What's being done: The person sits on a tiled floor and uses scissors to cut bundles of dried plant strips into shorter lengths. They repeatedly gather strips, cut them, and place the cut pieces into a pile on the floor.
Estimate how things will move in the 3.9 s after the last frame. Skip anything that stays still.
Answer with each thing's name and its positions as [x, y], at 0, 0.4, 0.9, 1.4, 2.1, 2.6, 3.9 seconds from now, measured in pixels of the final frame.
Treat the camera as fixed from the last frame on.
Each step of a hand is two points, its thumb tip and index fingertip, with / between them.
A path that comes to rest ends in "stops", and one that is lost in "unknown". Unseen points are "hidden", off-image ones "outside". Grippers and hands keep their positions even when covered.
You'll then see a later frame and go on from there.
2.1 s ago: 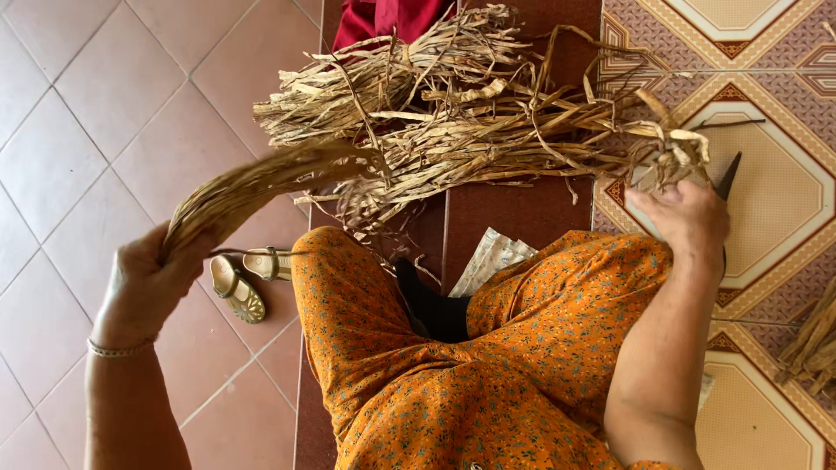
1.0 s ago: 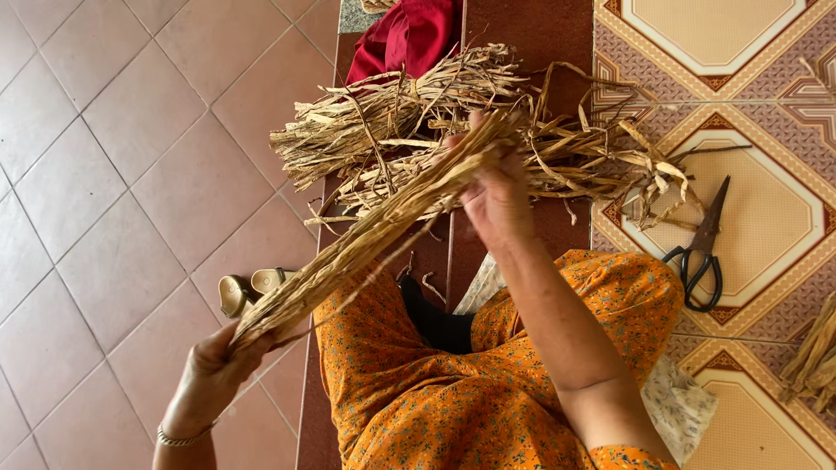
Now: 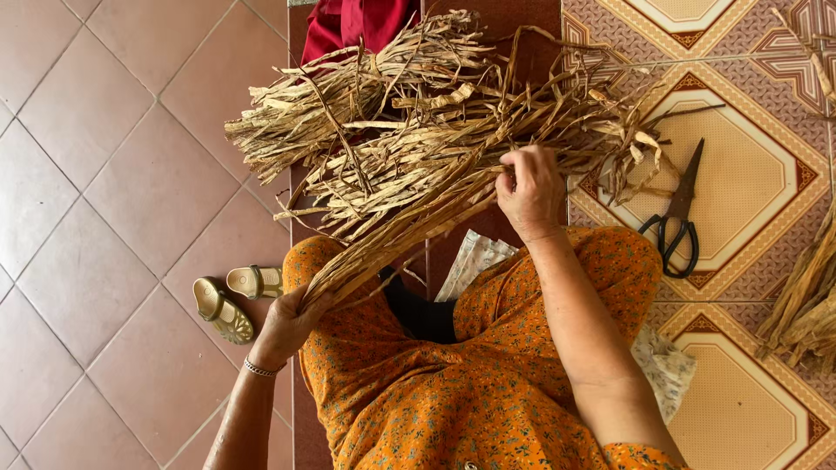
thick bundle of dried plant strips: [425, 219] [420, 225] [417, 218] [426, 214] [420, 206] [426, 201] [397, 238]
left hand: [329, 299]/[333, 293] [330, 299]/[333, 292] [326, 297]/[327, 289] [308, 302]/[310, 293] [297, 301]/[301, 290] [295, 301]/[300, 299] [257, 360]/[267, 343]
right hand: [506, 168]/[510, 165] [520, 150]/[510, 155] [503, 152]/[504, 157] [540, 118]/[558, 127] [529, 123]/[544, 109] [626, 48]/[629, 56] [473, 183]/[473, 136]

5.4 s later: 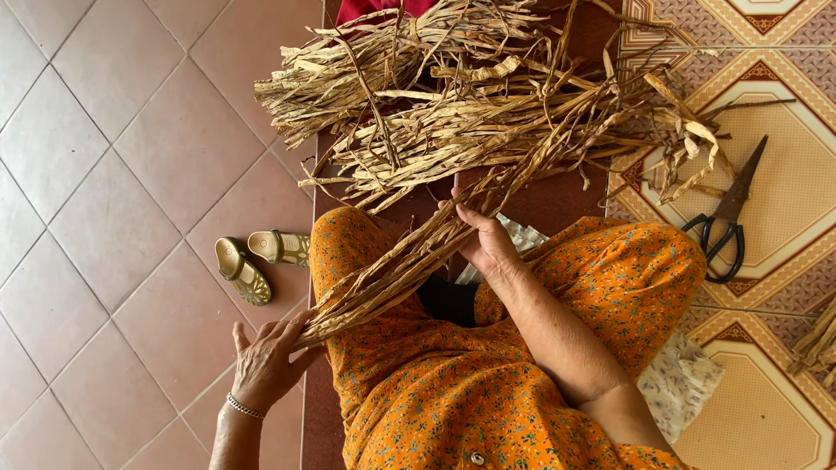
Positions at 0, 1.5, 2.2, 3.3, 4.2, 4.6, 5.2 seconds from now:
black-handled scissors: [729, 210] [729, 210] [727, 214] [624, 265] [528, 268] [532, 256] [532, 260]
thick bundle of dried plant strips: [438, 238] [403, 246] [400, 247] [394, 245] [395, 247] [402, 264] [388, 247]
left hand: [325, 351]/[312, 307] [434, 216]/[440, 203] [430, 221]/[432, 196] [422, 225]/[421, 200] [422, 232]/[429, 212] [436, 257]/[444, 234] [406, 226]/[418, 213]
right hand: [460, 207]/[454, 194] [488, 228]/[478, 224] [695, 243]/[735, 235] [681, 316]/[594, 257] [557, 264]/[496, 266] [559, 266]/[507, 268] [547, 273]/[512, 275]

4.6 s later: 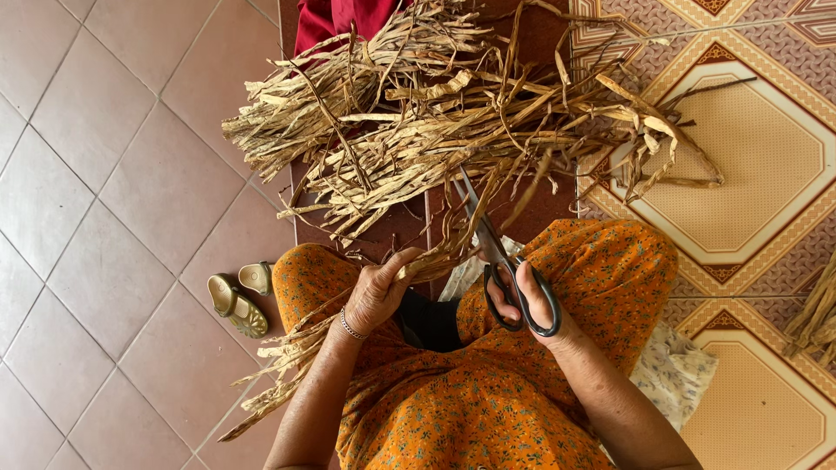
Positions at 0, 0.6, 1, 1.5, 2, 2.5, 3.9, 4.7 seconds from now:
black-handled scissors: [500, 258] [503, 262] [497, 298] [481, 277] [479, 252] [478, 251] [493, 242] [471, 311]
thick bundle of dried plant strips: [379, 281] [365, 266] [366, 263] [373, 262] [378, 262] [373, 257] [351, 262] [330, 238]
left hand: [413, 270]/[416, 247] [380, 243]/[390, 229] [390, 248]/[387, 228] [395, 253]/[396, 235] [398, 252]/[406, 237] [388, 246]/[399, 239] [364, 259]/[371, 264] [348, 240]/[349, 237]
right hand: [530, 264]/[484, 272] [521, 273]/[491, 277] [555, 295]/[475, 307] [509, 285]/[459, 271] [503, 259]/[459, 250] [495, 270]/[465, 250] [523, 242]/[468, 248] [500, 320]/[456, 312]

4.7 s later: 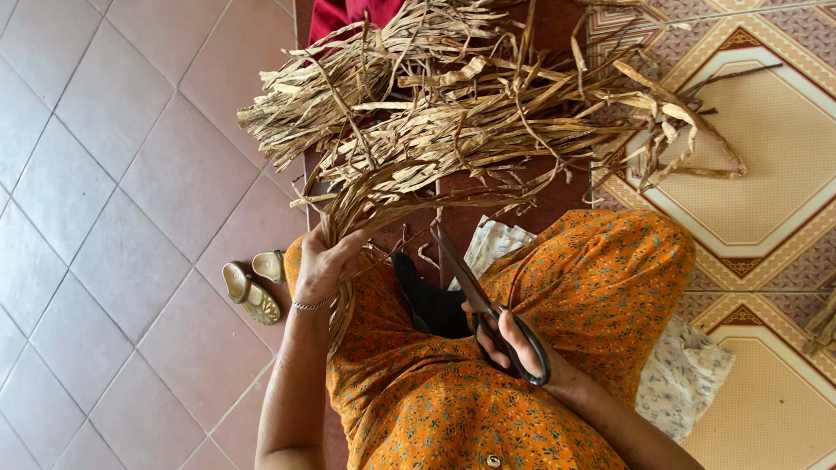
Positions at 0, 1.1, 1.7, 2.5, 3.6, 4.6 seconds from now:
black-handled scissors: [481, 303] [475, 291] [463, 266] [496, 294] [521, 243] [565, 221]
thick bundle of dried plant strips: [340, 228] [328, 228] [333, 242] [291, 235] [264, 250] [249, 224]
left hand: [357, 230]/[358, 228] [323, 224]/[338, 235] [334, 241]/[351, 244] [288, 236]/[306, 237] [273, 259]/[277, 240] [277, 230]/[277, 234]
right hand: [510, 312]/[465, 304] [494, 295]/[455, 299] [478, 265]/[445, 269] [521, 298]/[474, 303] [535, 247]/[497, 246] [564, 240]/[541, 217]

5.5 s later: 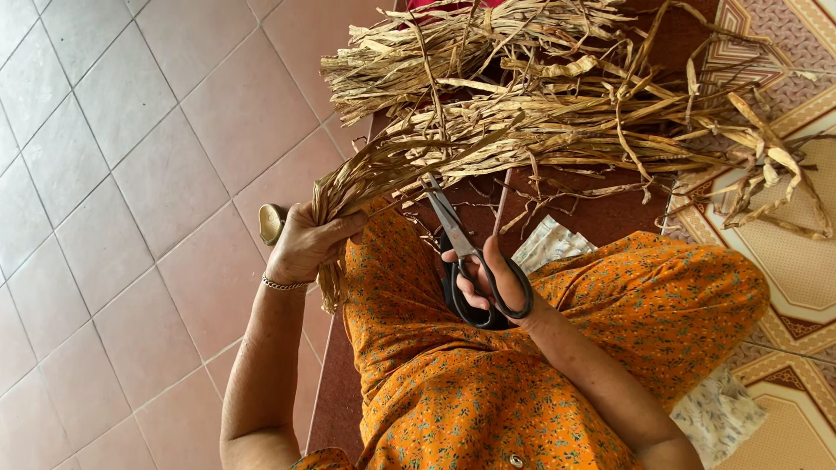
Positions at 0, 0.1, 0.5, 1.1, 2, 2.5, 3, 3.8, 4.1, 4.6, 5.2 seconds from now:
black-handled scissors: [466, 251] [468, 250] [485, 249] [514, 240] [577, 171] stops
thick bundle of dried plant strips: [333, 198] [333, 201] [341, 192] [326, 192] [388, 57] [397, 66] [418, 79] [444, 168] [496, 160] outside outside
left hand: [358, 217]/[361, 212] [358, 218]/[360, 214] [364, 213]/[365, 204] [349, 205]/[350, 194] [439, 67]/[442, 55] [421, 1]/outside [437, 13]/[437, 29] [412, 74]/[416, 90] [479, 81]/[483, 81] outside [619, 148]/[628, 137]
right hand: [496, 239]/[444, 261] [491, 238]/[448, 261] [509, 248]/[466, 261] [522, 245]/[496, 248] [501, 182]/[507, 126] [496, 177]/[480, 187] [489, 200]/[492, 164] [493, 284]/[494, 247] [551, 300]/[555, 266] outside outside

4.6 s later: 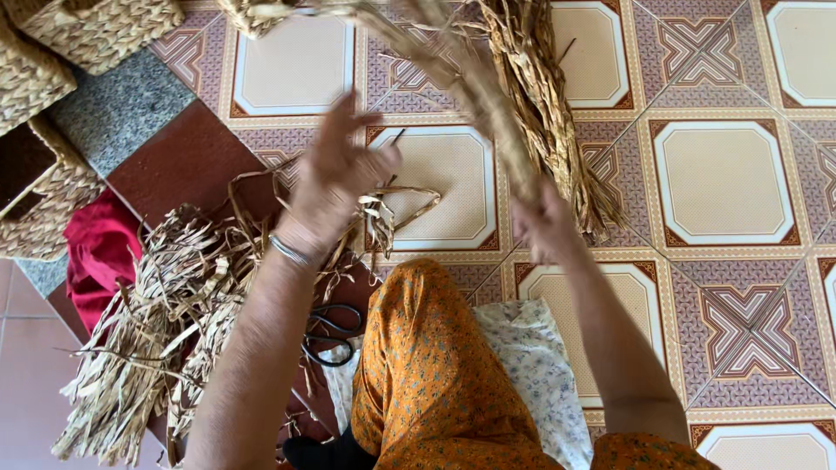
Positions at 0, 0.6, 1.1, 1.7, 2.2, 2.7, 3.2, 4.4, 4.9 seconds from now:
black-handled scissors: [313, 326] [313, 326] [313, 326] [313, 326] [303, 319] [314, 266] [433, 195] [404, 227] [404, 227]
thick bundle of dried plant strips: [477, 91] [529, 107] [513, 93] hidden hidden hidden hidden hidden hidden
thin bundle of dried plant strips: hidden hidden hidden hidden hidden [238, 347] [242, 334] [323, 333] [296, 448]
left hand: [379, 165]/[341, 106] [287, 305]/[289, 291] [265, 346]/[268, 334] [223, 376]/[186, 356] [266, 372]/[254, 365] [230, 350]/[226, 356] [219, 378]/[219, 372] [331, 382]/[319, 385] outside
right hand: [511, 201]/[515, 185] [550, 184]/[575, 146] [542, 199]/[559, 164] [340, 242]/[342, 240] [337, 332]/[320, 310] [343, 273]/[341, 253] [447, 213]/[456, 192] [301, 321]/[301, 319] [298, 283]/[301, 279]

